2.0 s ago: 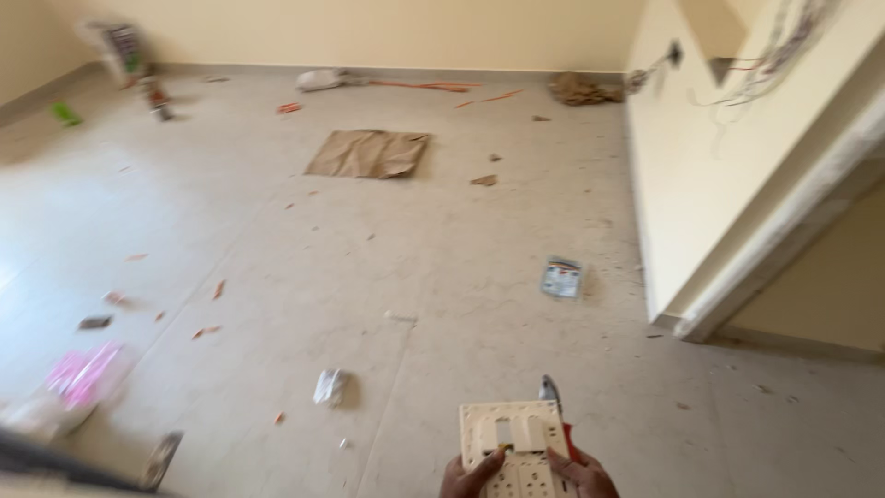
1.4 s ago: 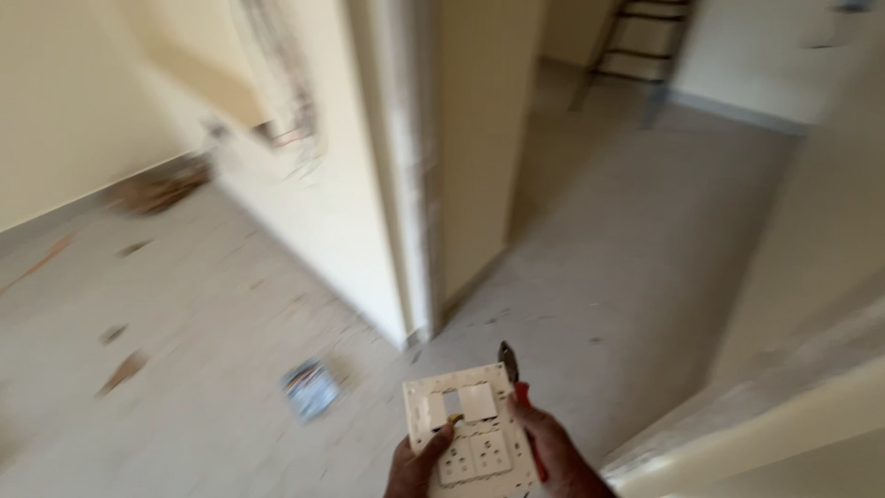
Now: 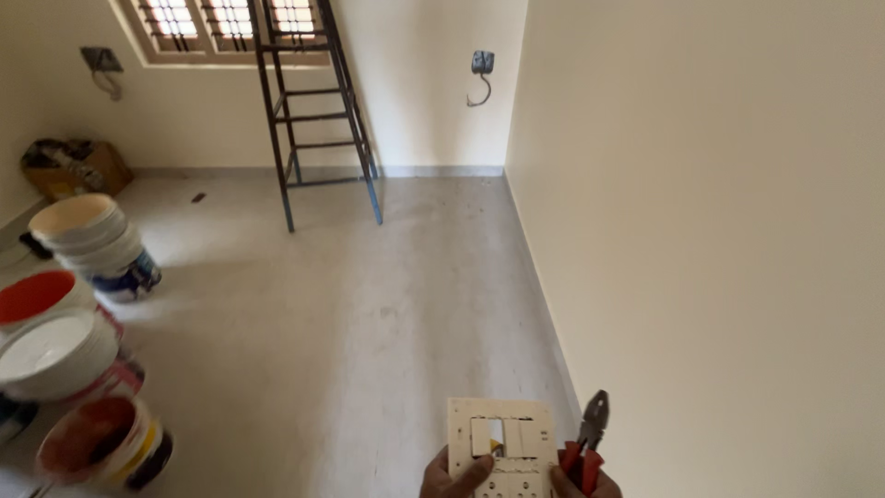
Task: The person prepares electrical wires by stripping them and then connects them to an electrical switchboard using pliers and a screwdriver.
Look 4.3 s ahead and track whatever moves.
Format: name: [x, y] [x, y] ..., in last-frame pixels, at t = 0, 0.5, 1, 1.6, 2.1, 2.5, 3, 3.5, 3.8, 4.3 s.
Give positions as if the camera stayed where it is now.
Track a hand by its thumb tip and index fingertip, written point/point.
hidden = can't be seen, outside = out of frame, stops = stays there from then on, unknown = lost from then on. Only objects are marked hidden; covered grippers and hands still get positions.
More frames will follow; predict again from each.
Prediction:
white electrical switchboard: [503, 451] [499, 382] [532, 284] [546, 202] [567, 201] [572, 216] [576, 215] [571, 230] [574, 217] [561, 260]
red-handled pliers: [588, 444] [581, 438] [588, 387] [572, 326] [587, 333] [597, 358] [591, 360] [585, 369] [592, 330] [594, 314]
yellow screwdriver: hidden hidden hidden [511, 302] [535, 291] [538, 281] [551, 282] [560, 306] [543, 309] [531, 345]
roll of beige tape: hidden hidden hidden hidden hidden [557, 294] [559, 294] [560, 317] [551, 332] [538, 354]
left hand: [484, 457]/[482, 435] [477, 423]/[471, 411] [513, 350]/[512, 351] [536, 303]/[527, 313] [553, 293]/[553, 296] [553, 289]/[551, 294] [565, 292]/[562, 296] [568, 316]/[567, 320] [558, 321]/[557, 323] [540, 359]/[546, 353]
right hand: [560, 467]/[570, 451] [568, 437]/[555, 429] [580, 383]/[570, 387] [554, 326]/[562, 337] [566, 330]/[571, 337] [574, 357]/[577, 365] [570, 354]/[574, 361] [560, 360]/[569, 370] [573, 340]/[588, 350] [580, 320]/[593, 328]

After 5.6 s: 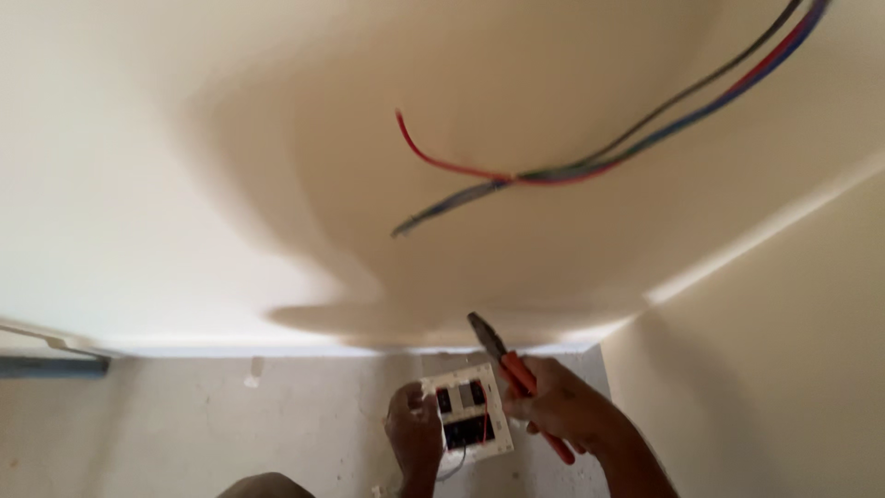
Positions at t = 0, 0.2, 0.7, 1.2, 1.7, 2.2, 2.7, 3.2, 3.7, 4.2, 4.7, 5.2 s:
red-handled pliers: [510, 367] [505, 372] [565, 336] [599, 316] [590, 307] [585, 309] [589, 319] [588, 302] [605, 315] [589, 326] [602, 306] [605, 297]
bundle of colored electrical wires: [636, 142] [636, 142] [704, 121] [621, 90] [606, 82] [599, 99] [580, 105] [570, 113] [568, 117] [538, 131] [566, 137] [566, 138]
left hand: [430, 394]/[417, 387] [434, 327]/[427, 317] [520, 189]/[521, 160] [583, 260]/[593, 248] [594, 276]/[576, 284] [583, 277]/[560, 282] [567, 285]/[568, 295] [572, 264]/[562, 274] [602, 274]/[584, 285] [580, 303]/[561, 287] [590, 280]/[578, 270] [583, 276]/[572, 276]
right hand: [505, 406]/[509, 390] [514, 426]/[495, 386] [560, 393]/[548, 342] [572, 367]/[571, 314] [569, 359]/[567, 307] [573, 354]/[572, 315] [584, 353]/[583, 326] [579, 336]/[576, 348] [589, 336]/[565, 337] [578, 355]/[561, 336] [584, 337]/[575, 319] [581, 338]/[580, 302]

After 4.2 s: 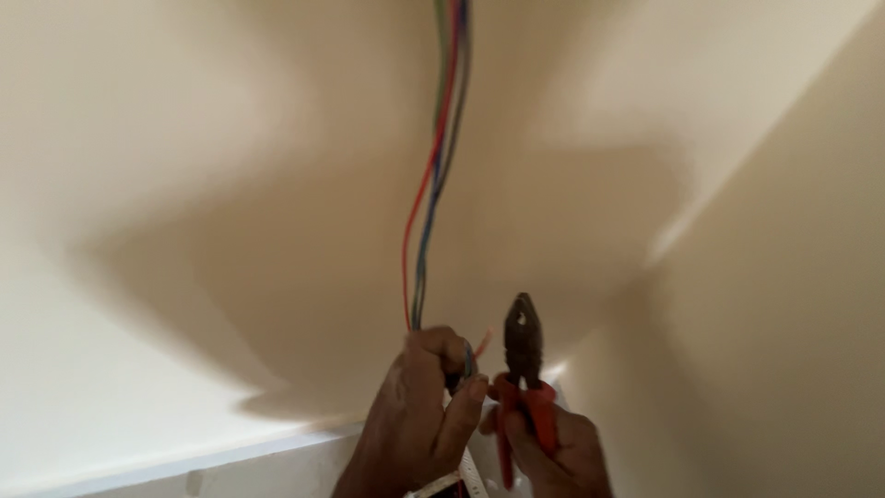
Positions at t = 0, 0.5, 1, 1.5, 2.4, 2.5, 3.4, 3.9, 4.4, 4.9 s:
red-handled pliers: [524, 380] [535, 355] [529, 347] [505, 350] [509, 373] [508, 375] [517, 368] [532, 397] [538, 389] [552, 377]
bundle of colored electrical wires: [430, 187] [464, 201] [455, 246] [420, 263] [420, 258] [418, 260] [416, 262] [451, 254] [441, 261] [443, 269]
left hand: [484, 368]/[463, 353] [505, 334]/[492, 324] [485, 336]/[477, 336] [463, 359]/[467, 359] [475, 365]/[463, 368] [474, 366]/[465, 368] [472, 354]/[466, 372] [538, 348]/[508, 354] [460, 360]/[473, 338] [446, 393]/[450, 362]
right hand: [517, 417]/[499, 398] [521, 394]/[514, 373] [513, 398]/[508, 356] [505, 390]/[496, 351] [501, 412]/[489, 382] [504, 418]/[487, 376] [508, 406]/[502, 409] [520, 413]/[493, 427] [501, 430]/[505, 394] [518, 434]/[526, 387]

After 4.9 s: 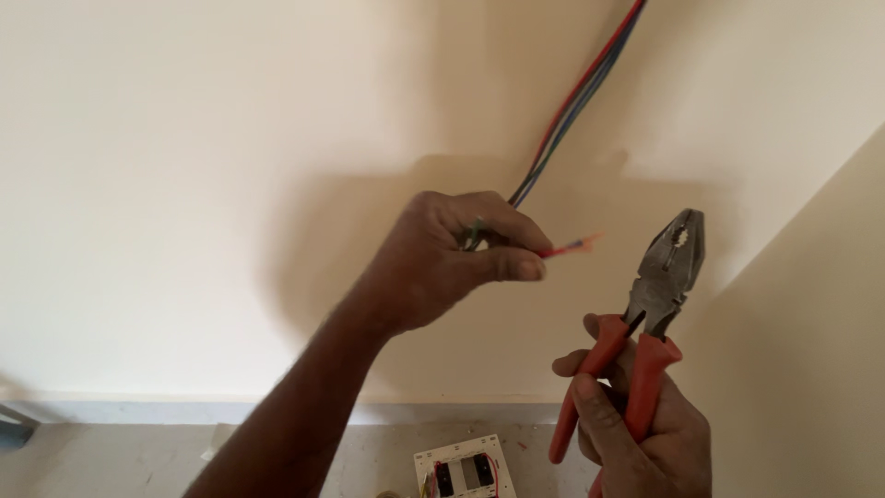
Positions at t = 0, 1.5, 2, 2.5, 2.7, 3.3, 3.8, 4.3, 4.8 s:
red-handled pliers: [637, 328] [577, 323] [575, 330] [575, 332] [578, 328] [579, 326] [585, 331] [579, 331] [592, 362]
bundle of colored electrical wires: [563, 125] [543, 133] [538, 145] [536, 148] [530, 154] [525, 156] [513, 187] [508, 181] [542, 133]
left hand: [544, 266]/[545, 250] [553, 279]/[526, 259] [547, 286]/[516, 276] [542, 267]/[542, 259] [547, 275]/[523, 280] [548, 275]/[535, 289] [576, 358]/[528, 313] [549, 300]/[511, 330] [597, 276]/[556, 241]
right hand: [593, 386]/[602, 344] [567, 378]/[554, 341] [568, 380]/[550, 347] [567, 381]/[549, 356] [579, 378]/[567, 355] [567, 364]/[572, 333] [569, 375]/[561, 367] [571, 378]/[569, 378] [573, 363]/[547, 367]

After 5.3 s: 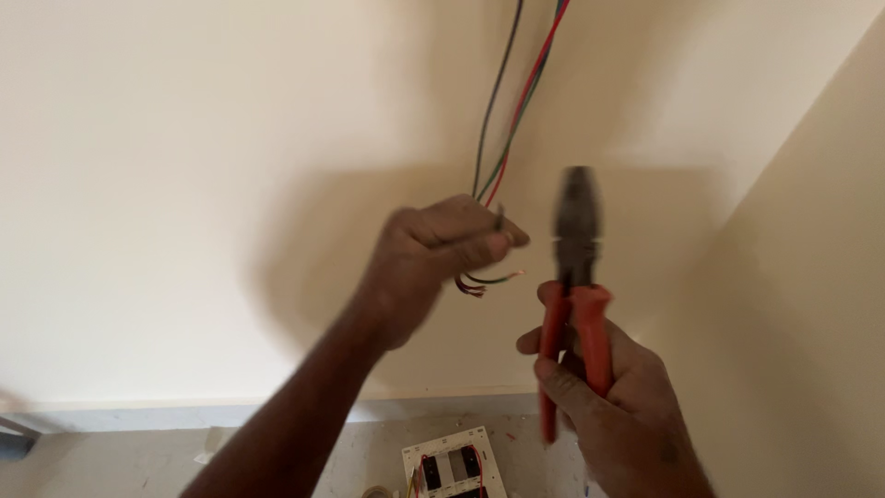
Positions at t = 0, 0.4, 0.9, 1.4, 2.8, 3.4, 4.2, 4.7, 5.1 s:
red-handled pliers: [574, 288] [550, 304] [544, 325] [547, 333] [512, 436] outside outside outside outside
bundle of colored electrical wires: [503, 145] [477, 147] [475, 162] [478, 175] hidden hidden hidden hidden hidden
left hand: [502, 229]/[520, 239] [492, 263]/[493, 273] [499, 287]/[511, 287] [537, 330]/[501, 314] outside [482, 486]/outside [493, 484]/outside [493, 479]/[486, 488] [499, 493]/[479, 484]
right hand: [546, 357]/[542, 300] [558, 364]/[569, 306] [543, 355]/[532, 334] [532, 365]/[528, 374] [506, 466]/[497, 481] outside outside outside outside

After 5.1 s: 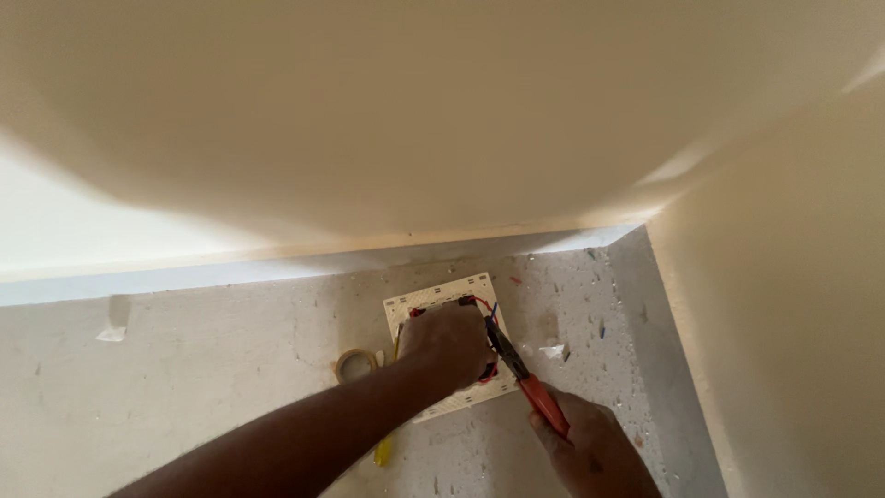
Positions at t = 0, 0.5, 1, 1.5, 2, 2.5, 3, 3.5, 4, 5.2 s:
red-handled pliers: [526, 378] [530, 378] [531, 376] [534, 375] [528, 375] [519, 365] [513, 362] [513, 359] [518, 366] [555, 388]
left hand: [491, 357]/[466, 345] [492, 347]/[485, 364] [489, 345]/[486, 363] [487, 343]/[486, 356] [488, 346]/[483, 363] [485, 345]/[480, 364] [485, 346]/[482, 361] [499, 366]/[485, 369] [511, 365]/[472, 362] [520, 348]/[481, 357]
right hand: [532, 418]/[533, 393] [525, 412]/[531, 426] [529, 413]/[535, 422] [532, 413]/[531, 422] [538, 414]/[541, 378] [538, 403]/[537, 368] [528, 400]/[534, 397] [523, 392]/[533, 396] [521, 397]/[535, 411] [545, 406]/[535, 415]

